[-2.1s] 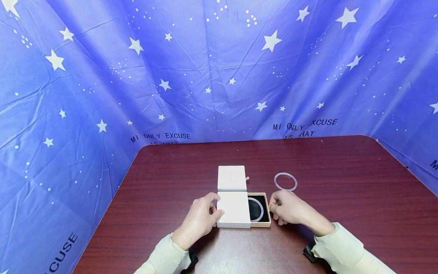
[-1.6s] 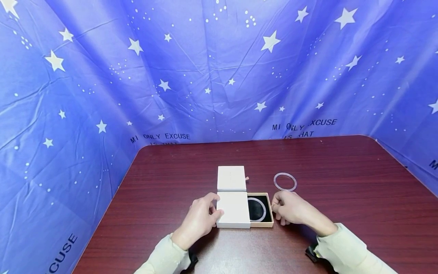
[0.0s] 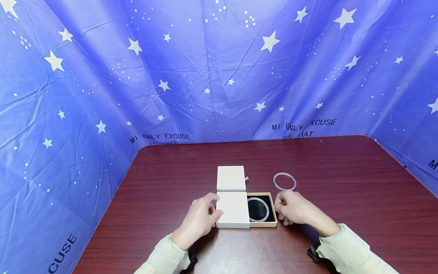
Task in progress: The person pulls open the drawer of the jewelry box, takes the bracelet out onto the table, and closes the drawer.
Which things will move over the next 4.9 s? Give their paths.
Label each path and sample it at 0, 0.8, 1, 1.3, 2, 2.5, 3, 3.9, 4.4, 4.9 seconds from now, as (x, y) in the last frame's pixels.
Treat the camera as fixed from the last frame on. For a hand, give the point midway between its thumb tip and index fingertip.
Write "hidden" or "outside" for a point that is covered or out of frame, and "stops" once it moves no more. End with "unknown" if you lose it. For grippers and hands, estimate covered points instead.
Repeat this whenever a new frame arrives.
right hand: (284, 209) (285, 209) (285, 210) (284, 209) (283, 206) (282, 201) (277, 197) (271, 202) (268, 203) (264, 204)

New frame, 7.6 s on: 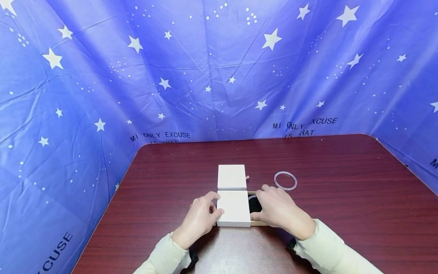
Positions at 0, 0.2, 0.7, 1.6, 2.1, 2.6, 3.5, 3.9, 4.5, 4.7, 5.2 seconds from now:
pale lavender bangle bracelet: (259, 207) (259, 207) (259, 207) (259, 206) (261, 204) (260, 201) (267, 199) (273, 200) (279, 201) (281, 201) (286, 202)
right hand: (262, 211) (262, 209) (260, 209) (259, 210) (267, 209) (266, 202) (273, 202) (279, 202) (286, 202) (288, 203) (290, 203)

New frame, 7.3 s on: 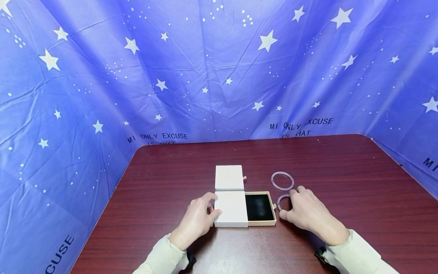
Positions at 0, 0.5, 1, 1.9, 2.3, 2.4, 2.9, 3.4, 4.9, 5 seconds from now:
right hand: (293, 208) (294, 209) (296, 210) (294, 209) (291, 200) (290, 199) (284, 199) (284, 203) (280, 209) (280, 209)

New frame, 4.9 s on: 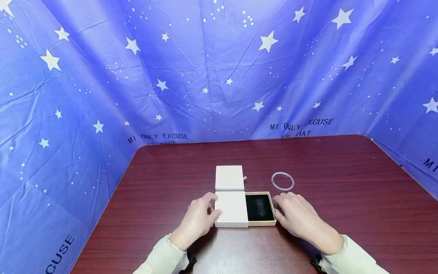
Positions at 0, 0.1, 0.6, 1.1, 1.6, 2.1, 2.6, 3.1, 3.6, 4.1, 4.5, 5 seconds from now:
right hand: (280, 209) (280, 209) (280, 211) (279, 212) (279, 212) (276, 212) (274, 212) (271, 212) (270, 212) (267, 212) stops

